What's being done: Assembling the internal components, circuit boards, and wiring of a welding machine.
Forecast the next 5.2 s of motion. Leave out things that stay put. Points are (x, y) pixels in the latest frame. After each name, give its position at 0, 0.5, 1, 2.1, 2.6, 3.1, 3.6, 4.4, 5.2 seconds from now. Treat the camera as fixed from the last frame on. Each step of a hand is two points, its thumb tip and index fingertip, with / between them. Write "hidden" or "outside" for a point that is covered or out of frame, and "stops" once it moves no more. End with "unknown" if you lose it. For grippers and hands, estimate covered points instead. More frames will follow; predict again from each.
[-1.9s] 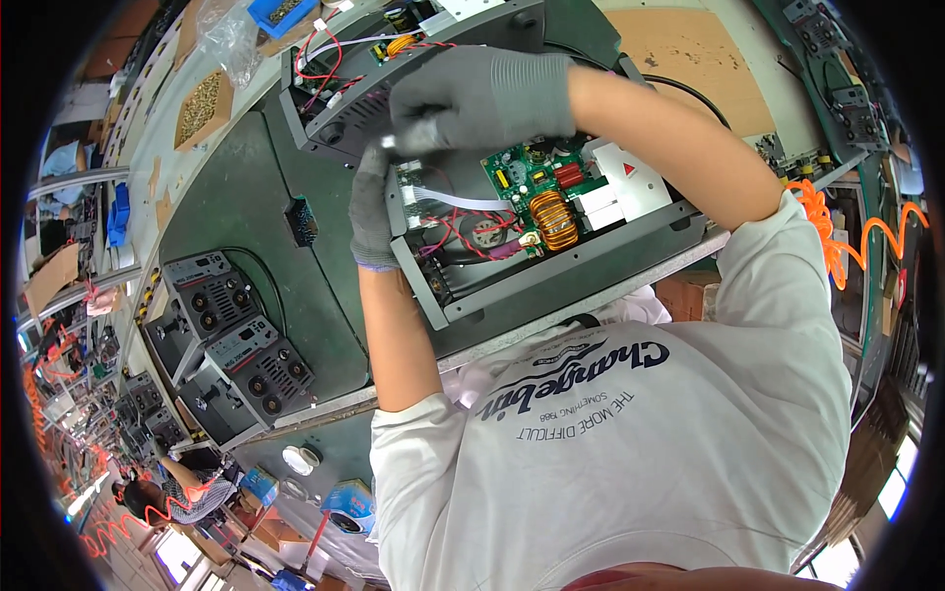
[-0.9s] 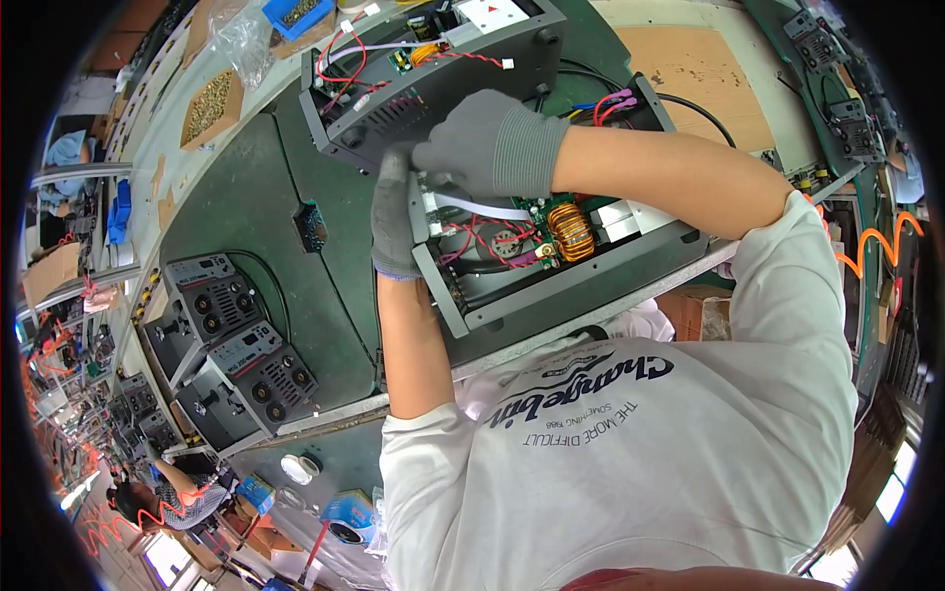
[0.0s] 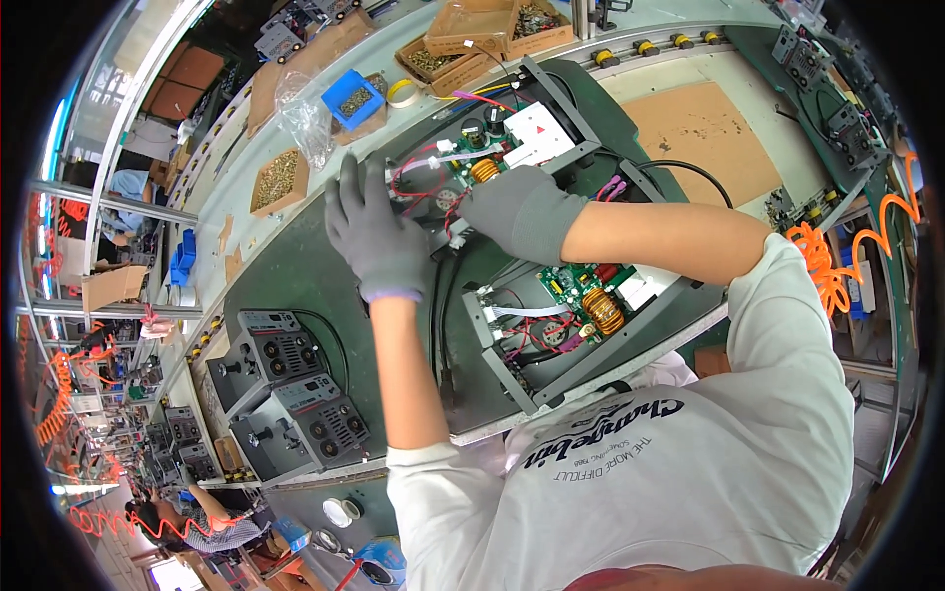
white ribbon cable: (450, 157) (334, 217) (337, 216) (356, 214) (356, 229) (363, 222) (372, 216) stops
left hand: (397, 207)/(372, 164) (350, 175)/(387, 162) (355, 173)/(386, 157) (420, 179)/(414, 165) (375, 180)/(384, 158) (373, 177)/(385, 150) (380, 171)/(389, 147) (387, 165)/(393, 144) (394, 159)/(401, 145)
right hand: (497, 220)/(482, 207) (501, 240)/(499, 230) (497, 239)/(480, 241) (481, 177)/(478, 177) (456, 193)/(460, 183) (461, 202)/(454, 193) (470, 200)/(463, 190) (468, 200)/(462, 192) (486, 213)/(468, 212)

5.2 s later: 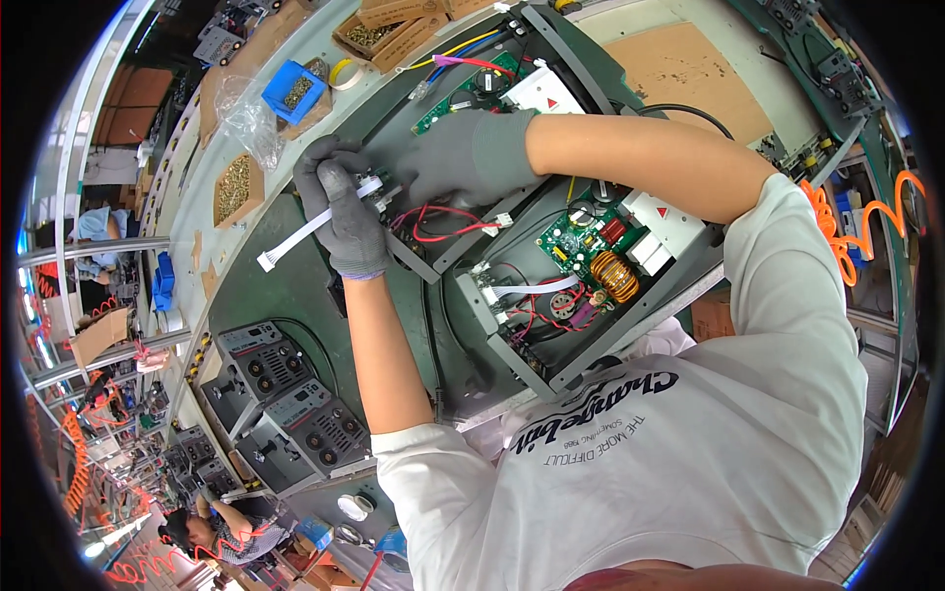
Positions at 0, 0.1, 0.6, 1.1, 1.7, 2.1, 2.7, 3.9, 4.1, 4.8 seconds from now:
white ribbon cable: (314, 225) (313, 226) (320, 233) (331, 248) (317, 230) (319, 227) (314, 232) (319, 235) (322, 231) (324, 228)
left hand: (326, 163)/(335, 141) (331, 162)/(338, 142) (358, 171)/(353, 148) (392, 168)/(381, 163) (314, 176)/(318, 146) (314, 177)/(320, 145) (320, 171)/(318, 138) (323, 175)/(298, 146) (326, 173)/(299, 145) (336, 161)/(287, 140)
right hand: (444, 198)/(424, 200) (445, 199)/(428, 199) (415, 156)/(406, 139) (414, 166)/(398, 146) (404, 187)/(399, 182) (406, 187)/(401, 182) (408, 195)/(401, 182) (383, 155)/(380, 144) (381, 152)/(378, 142) (372, 156)/(371, 144)

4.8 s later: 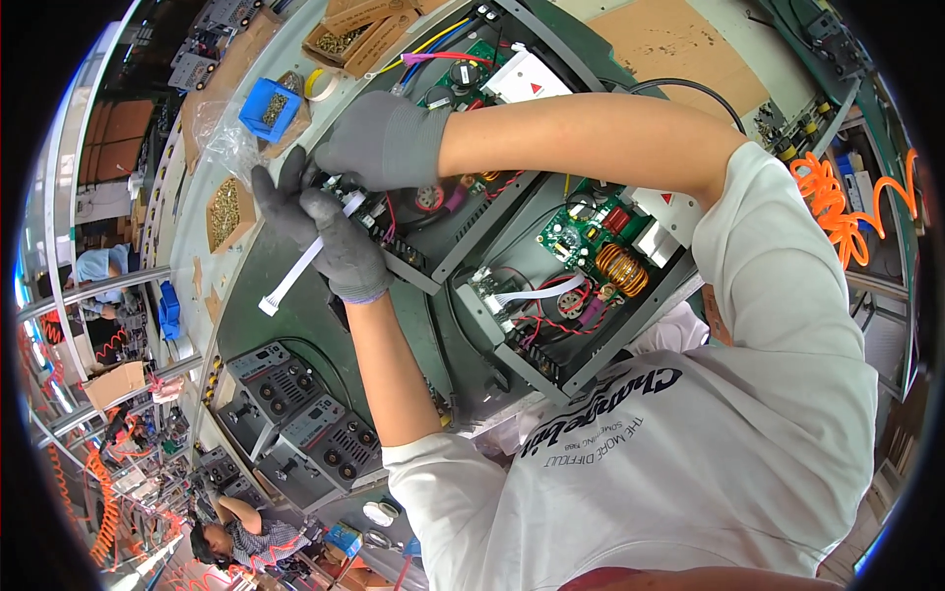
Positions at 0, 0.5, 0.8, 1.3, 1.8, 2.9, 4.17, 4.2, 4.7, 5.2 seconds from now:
left hand: (309, 190)/(259, 172) (315, 183)/(300, 147) (319, 187)/(311, 154) (312, 185)/(307, 156) (306, 191)/(300, 161) (300, 192)/(300, 161) (313, 189)/(302, 159) (319, 186)/(301, 157) (448, 125)/(416, 78) (402, 158)/(390, 162)
right hand: (350, 172)/(347, 161) (410, 89)/(401, 72) (500, 148)/(512, 133) (495, 199)/(474, 188) (407, 206)/(397, 193) (399, 195)/(390, 193) (431, 10)/outside (450, 11)/outside (458, 20)/(468, 13) (455, 20)/(459, 9)

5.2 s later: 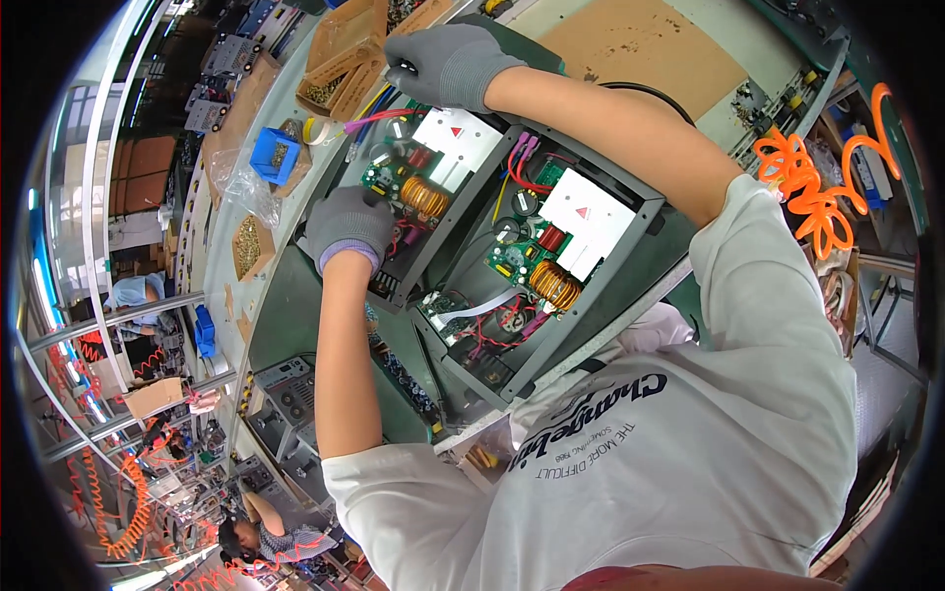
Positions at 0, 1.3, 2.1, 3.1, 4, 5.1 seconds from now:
left hand: (374, 197)/(368, 200) (390, 209)/(379, 212) (388, 211)/(375, 215) (390, 204)/(334, 142) (365, 153)/(359, 135) (290, 218)/(314, 192)
right hand: (397, 71)/(403, 57) (398, 67)/(406, 61) (395, 66)/(401, 60) (396, 71)/(400, 60) (401, 120)/(398, 99) (330, 210)/(327, 199)

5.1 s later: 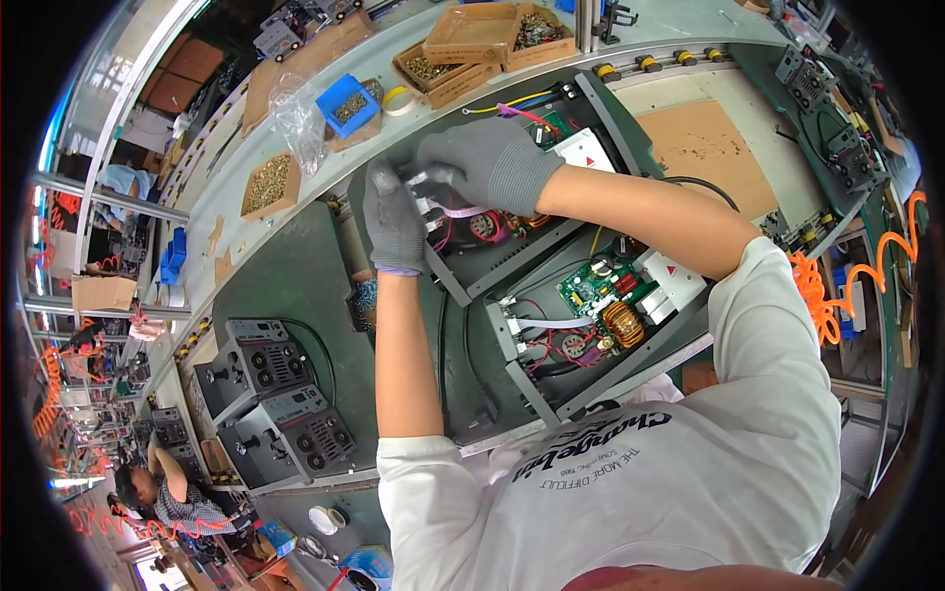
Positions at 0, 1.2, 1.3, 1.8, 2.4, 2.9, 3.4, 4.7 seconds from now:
open grey welding machine chassis: (509, 189) (509, 189) (509, 189) (517, 195) (521, 169) (532, 193) (537, 198) (554, 203)
left hand: (386, 163)/(408, 153) (386, 164)/(389, 142) (389, 162)/(392, 139) (420, 167)/(412, 152) (430, 142)/(427, 129) (447, 187)/(431, 177) (454, 190)/(436, 191) (464, 191)/(451, 187)
right hand: (436, 176)/(434, 164) (438, 185)/(431, 175) (433, 183)/(427, 173) (530, 103)/(514, 100) (573, 91)/(571, 81) (594, 127)/(590, 122) (596, 122)/(590, 117) (614, 123)/(603, 114)

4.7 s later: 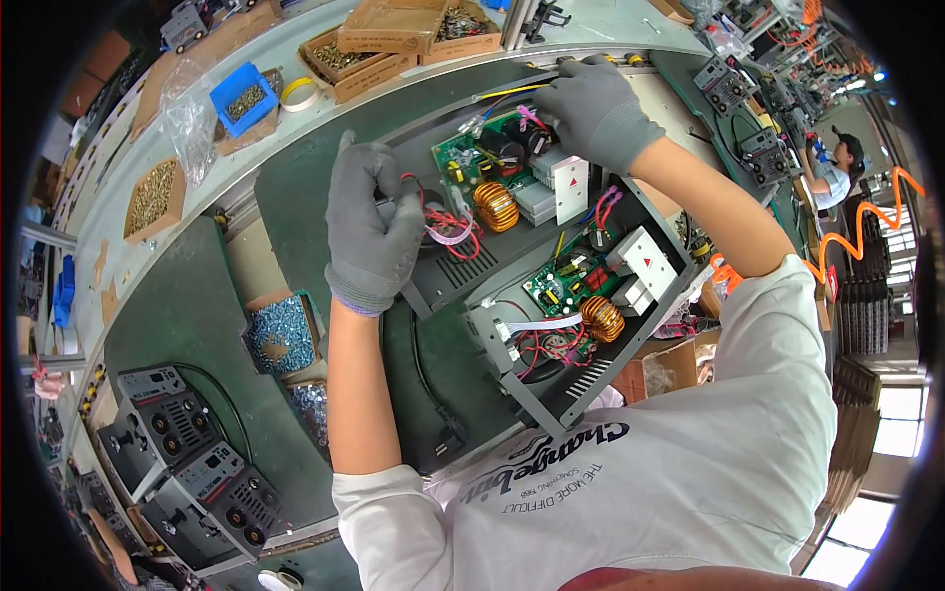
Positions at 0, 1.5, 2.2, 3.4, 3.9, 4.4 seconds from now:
left hand: (399, 190)/(387, 184) (414, 208)/(400, 194) (421, 215)/(407, 194) (414, 223)/(395, 216) (401, 219)/(386, 213) (409, 191)/(398, 178)
right hand: (560, 118)/(547, 109) (555, 115)/(566, 112) (556, 113)/(560, 106) (544, 106)/(506, 84) (522, 108)/(491, 95) (571, 85)/(573, 70)

